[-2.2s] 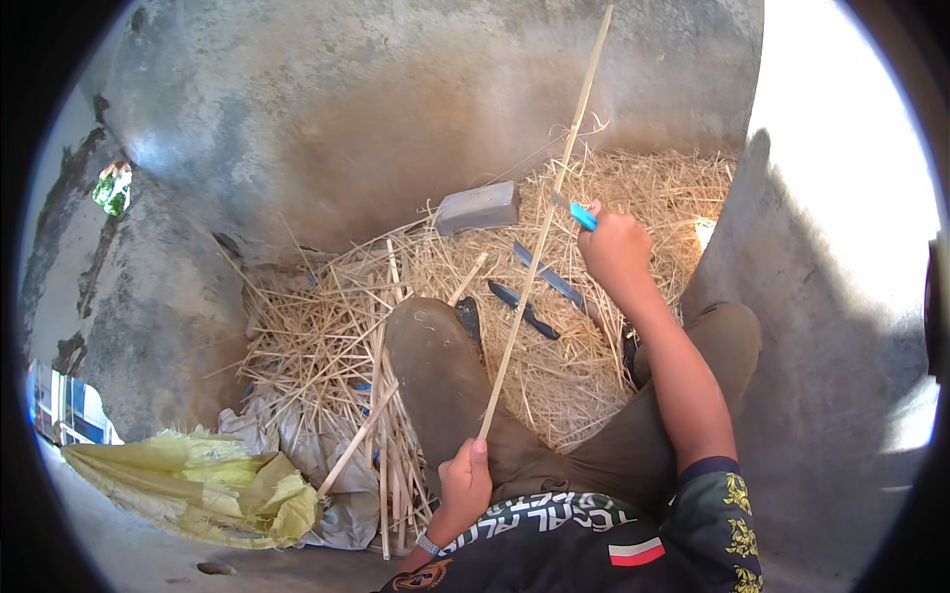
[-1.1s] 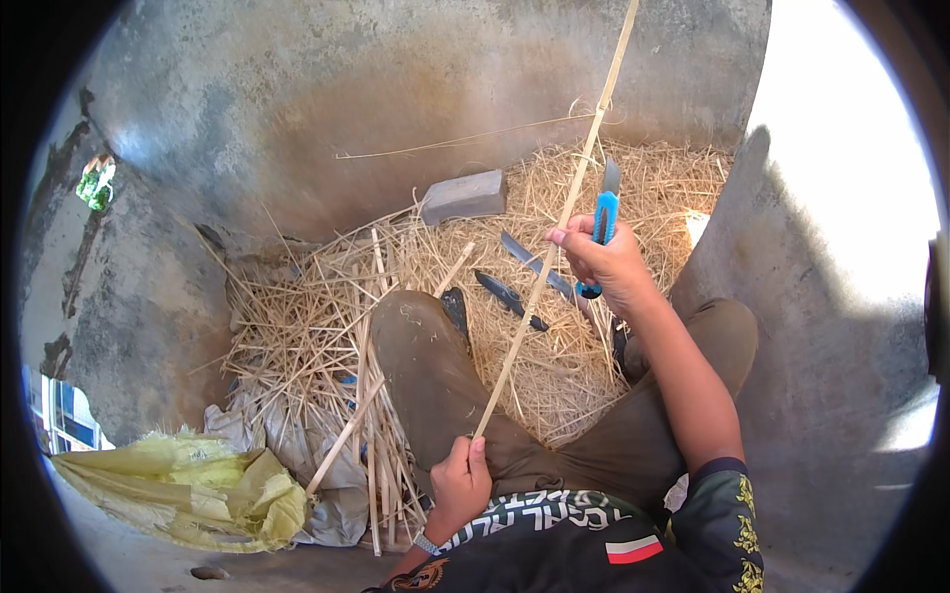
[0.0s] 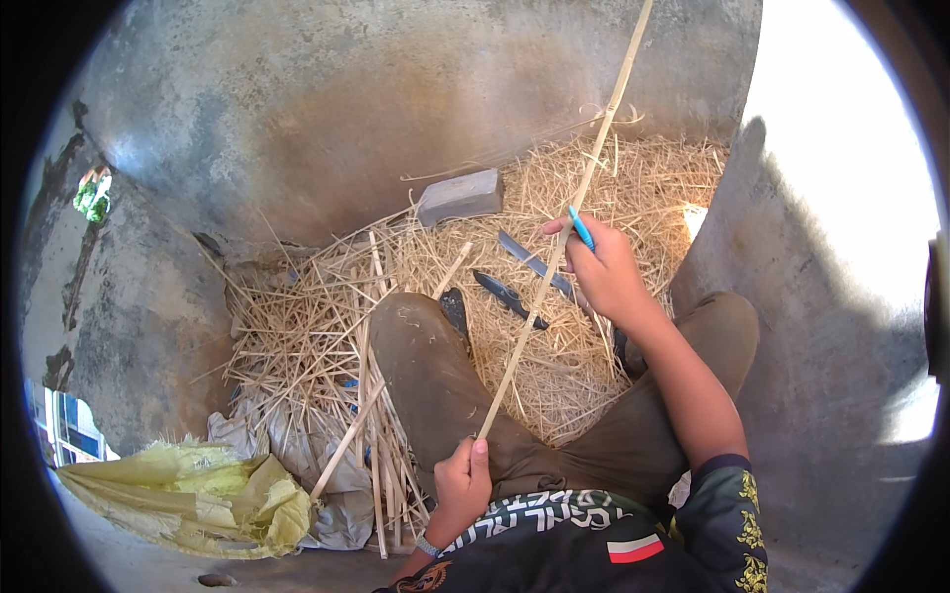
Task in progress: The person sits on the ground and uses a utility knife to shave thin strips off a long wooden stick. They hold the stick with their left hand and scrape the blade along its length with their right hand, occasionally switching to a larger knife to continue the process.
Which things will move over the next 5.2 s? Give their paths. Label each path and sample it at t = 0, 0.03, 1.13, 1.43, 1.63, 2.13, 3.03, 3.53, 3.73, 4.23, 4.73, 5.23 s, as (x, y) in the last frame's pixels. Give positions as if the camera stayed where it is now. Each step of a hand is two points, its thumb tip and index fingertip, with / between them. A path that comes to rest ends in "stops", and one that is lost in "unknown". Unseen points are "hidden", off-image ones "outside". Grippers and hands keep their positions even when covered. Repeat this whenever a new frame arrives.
long thin wooden stick: (570, 224) (571, 221) (551, 217) (525, 215) (505, 217) (447, 240) (475, 228) (491, 222) (512, 239) (524, 224) (497, 237) (515, 227)
blue utility knife: (583, 233) (579, 233) (583, 174) (549, 194) (523, 228) (465, 313) (492, 292) (506, 244) (540, 195) (567, 167) (522, 193) (540, 187)
left hand: (482, 442)/(479, 462) (481, 443)/(479, 463) (466, 454)/(465, 484) (453, 447)/(454, 481) (450, 444)/(452, 478) (451, 428)/(465, 460) unknown
right hand: (565, 238)/(554, 233) (566, 238)/(559, 232) (594, 177)/(599, 182) (571, 191)/(575, 192) (539, 222)/(544, 223) (494, 306)/(498, 302) (514, 276)/(522, 275) (519, 247)/(529, 248) (548, 209)/(556, 211) (572, 180)/(581, 183) (536, 211)/(544, 209) (547, 202)/(552, 201)

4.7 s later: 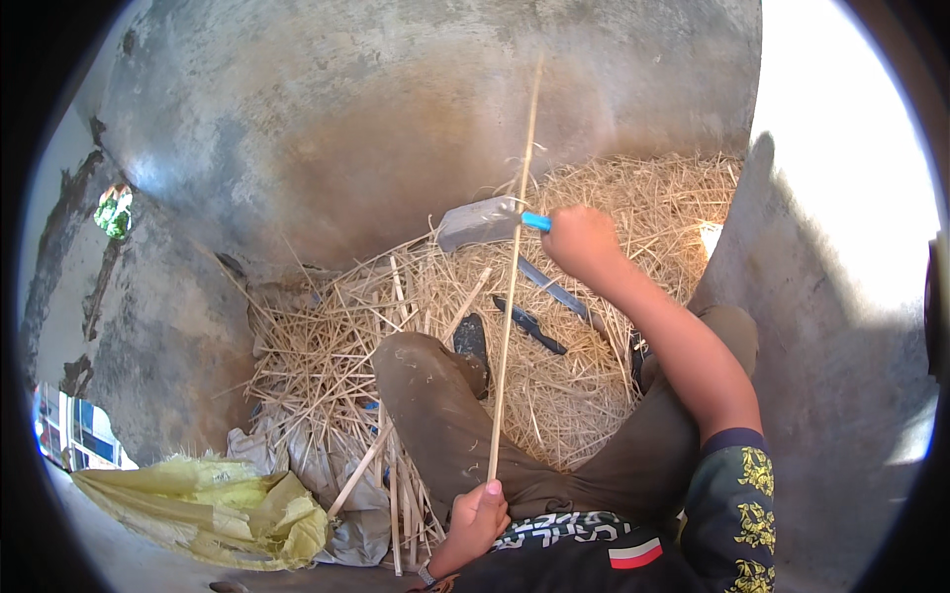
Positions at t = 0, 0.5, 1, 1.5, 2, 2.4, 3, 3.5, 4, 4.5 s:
long thin wooden stick: (514, 267) (531, 258) (559, 255) (572, 248) (507, 256) (497, 256) (488, 268) (570, 253) (526, 251) (512, 268)
blue utility knife: (537, 222) (554, 216) (591, 177) (606, 174) (524, 275) (518, 335) (518, 278) (600, 163) (541, 296) (529, 260)
left hand: (492, 480)/(494, 510) (501, 491)/(499, 524) (510, 505)/(504, 534) (508, 501)/(500, 530) (494, 487)/(490, 520) (485, 480)/(485, 516) (490, 472)/(491, 507) (516, 489)/(508, 520) stops
right hand: (551, 239)/(560, 237) (562, 231)/(567, 229) (595, 184)/(603, 188) (602, 177)/(612, 179) (538, 278)/(544, 279) (531, 331)/(538, 322) (536, 268)/(543, 270) (603, 178)/(613, 181) (555, 292)/(564, 291) (552, 261)/(555, 263)

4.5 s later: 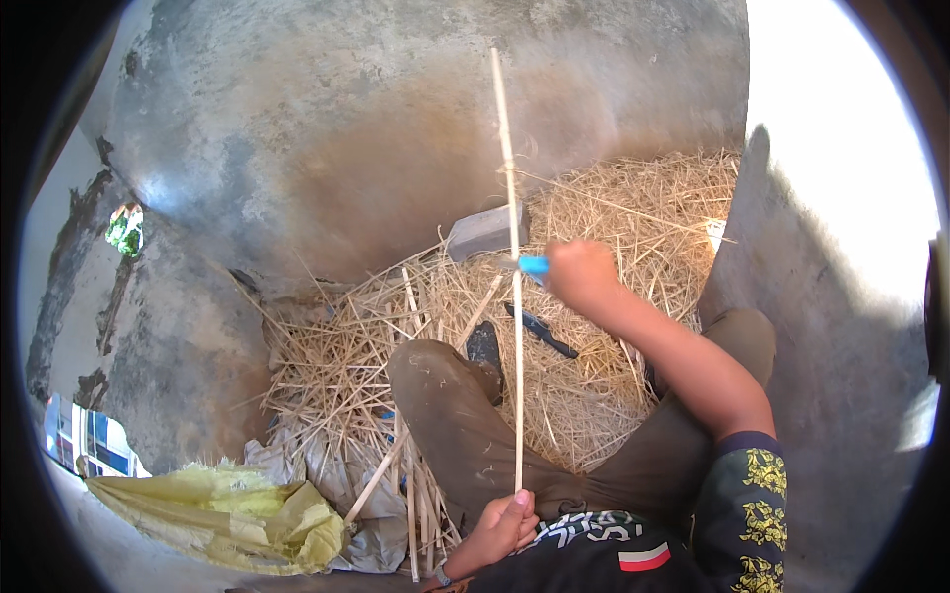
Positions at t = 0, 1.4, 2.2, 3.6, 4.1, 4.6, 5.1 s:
long thin wooden stick: (517, 274) (567, 287) (511, 280) (316, 293) (394, 244) (384, 247) (354, 246)
blue utility knife: (534, 265) (594, 209) (531, 276) (597, 366) stops
large black knife: (540, 329) (540, 329) (540, 329) (533, 336) (549, 209) (473, 333) (475, 327)
left hand: (523, 489)/(524, 521) (533, 488)/(530, 518) (507, 458)/(524, 451) (188, 265)/(256, 279) (284, 111)/(312, 143) (284, 133)/(311, 167) (255, 163)/(301, 189)
right hand: (556, 265)/(559, 267) (614, 222)/(616, 224) (499, 286)/(494, 289) (554, 358)/(559, 353) (572, 259)/(573, 276) (502, 347)/(519, 359) (514, 352)/(527, 364)

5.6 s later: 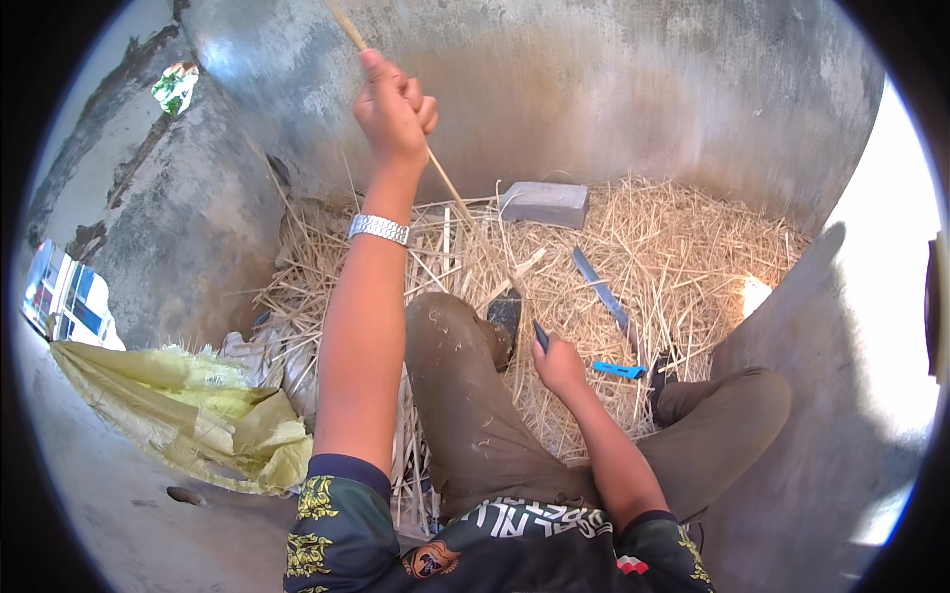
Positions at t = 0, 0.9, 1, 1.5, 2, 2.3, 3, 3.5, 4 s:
long thin wooden stick: (438, 168) (460, 185) (464, 186) (437, 183) (444, 177) (451, 185) (446, 185) (458, 189) (468, 185)
large black knife: (537, 329) (533, 255) (572, 210) (591, 220) (567, 227) (537, 289) (573, 216) (609, 192) (576, 280)
left hand: (368, 52)/(397, 97) (375, 49)/(407, 92) (372, 51)/(408, 93) (339, 76)/(376, 113) (360, 67)/(391, 108) (379, 66)/(406, 106) (372, 67)/(398, 112) (388, 61)/(415, 104) (404, 56)/(427, 97)
right hand: (537, 333)/(549, 342) (541, 304)/(544, 314) (556, 297)/(552, 305) (577, 281)/(573, 298) (567, 285)/(561, 305) (548, 327)/(551, 343) (567, 282)/(567, 299) (600, 268)/(591, 284) (576, 307)/(578, 326)

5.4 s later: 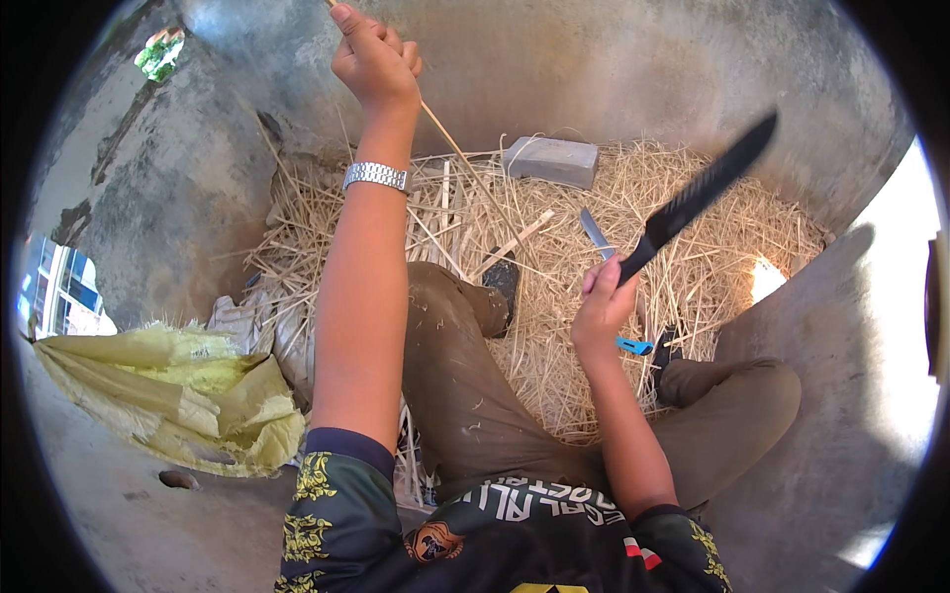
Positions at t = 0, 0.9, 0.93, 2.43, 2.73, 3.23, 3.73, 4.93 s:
long thin wooden stick: (442, 133) (437, 174) (437, 174) (555, 322) (677, 237) (525, 165) (544, 153) (623, 230)
blue utility knife: (634, 345) (634, 345) (634, 345) (657, 328) (737, 310) (581, 305) (506, 333) (702, 209)
large black knife: (692, 200) (580, 306) (570, 309) (578, 323) stops
left hand: (333, 6)/(371, 47) (297, 46)/(343, 82) (294, 48)/(339, 86) (350, 473)/(404, 432) (480, 437)/(479, 420) (478, 368)/(480, 394) (490, 353)/(494, 374) (563, 261)/(566, 239)
right hand: (611, 261)/(602, 265) (618, 306)/(631, 302) (616, 312)/(628, 306) (644, 250)/(617, 225) (692, 213)/(667, 204) (558, 280)/(559, 283) (516, 309)/(526, 311) (689, 171)/(701, 192)

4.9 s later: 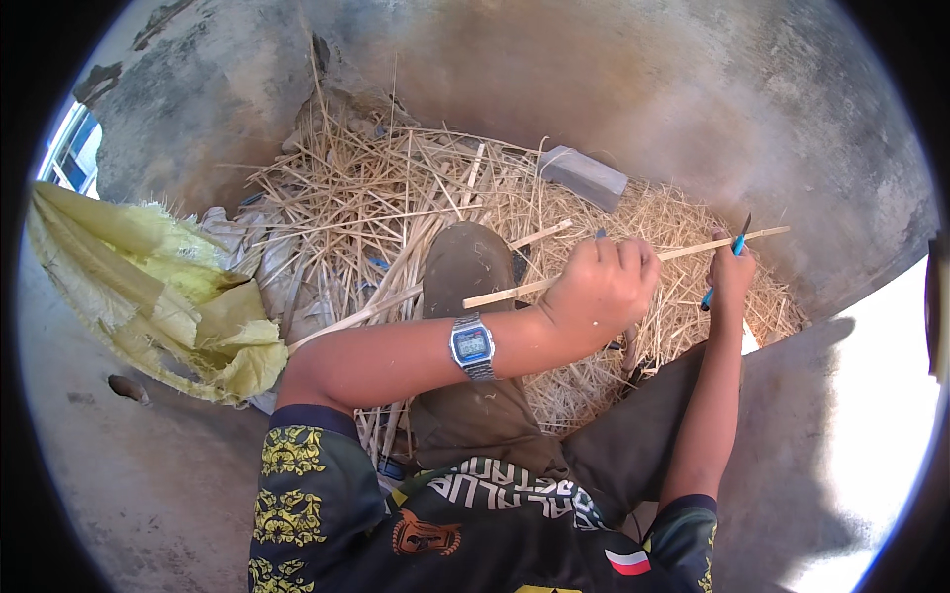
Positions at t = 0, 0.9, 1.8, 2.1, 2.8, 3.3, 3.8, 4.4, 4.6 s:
long thin wooden stick: (658, 256) (714, 222) (689, 221) (662, 220) (677, 222) (654, 217) (687, 263) (680, 267) (684, 276)
blue utility knife: (730, 259) (712, 246) (670, 239) (618, 282) (675, 223) (616, 286) (699, 228) (692, 250) (707, 241)
left hand: (620, 265)/(630, 247) (599, 275)/(591, 270) (562, 354)/(562, 357) (580, 335)/(583, 355) (588, 359)/(586, 379) (578, 337)/(574, 370) (594, 385)/(579, 413) (590, 374)/(569, 404) (573, 387)/(551, 417)
right hand: (717, 226)/(722, 246) (700, 225)/(705, 233) (668, 242)/(672, 248) (629, 273)/(634, 286) (683, 226)/(683, 238) (630, 267)/(634, 275) (696, 229)/(698, 242) (689, 246)/(691, 254) (701, 244)/(705, 255)

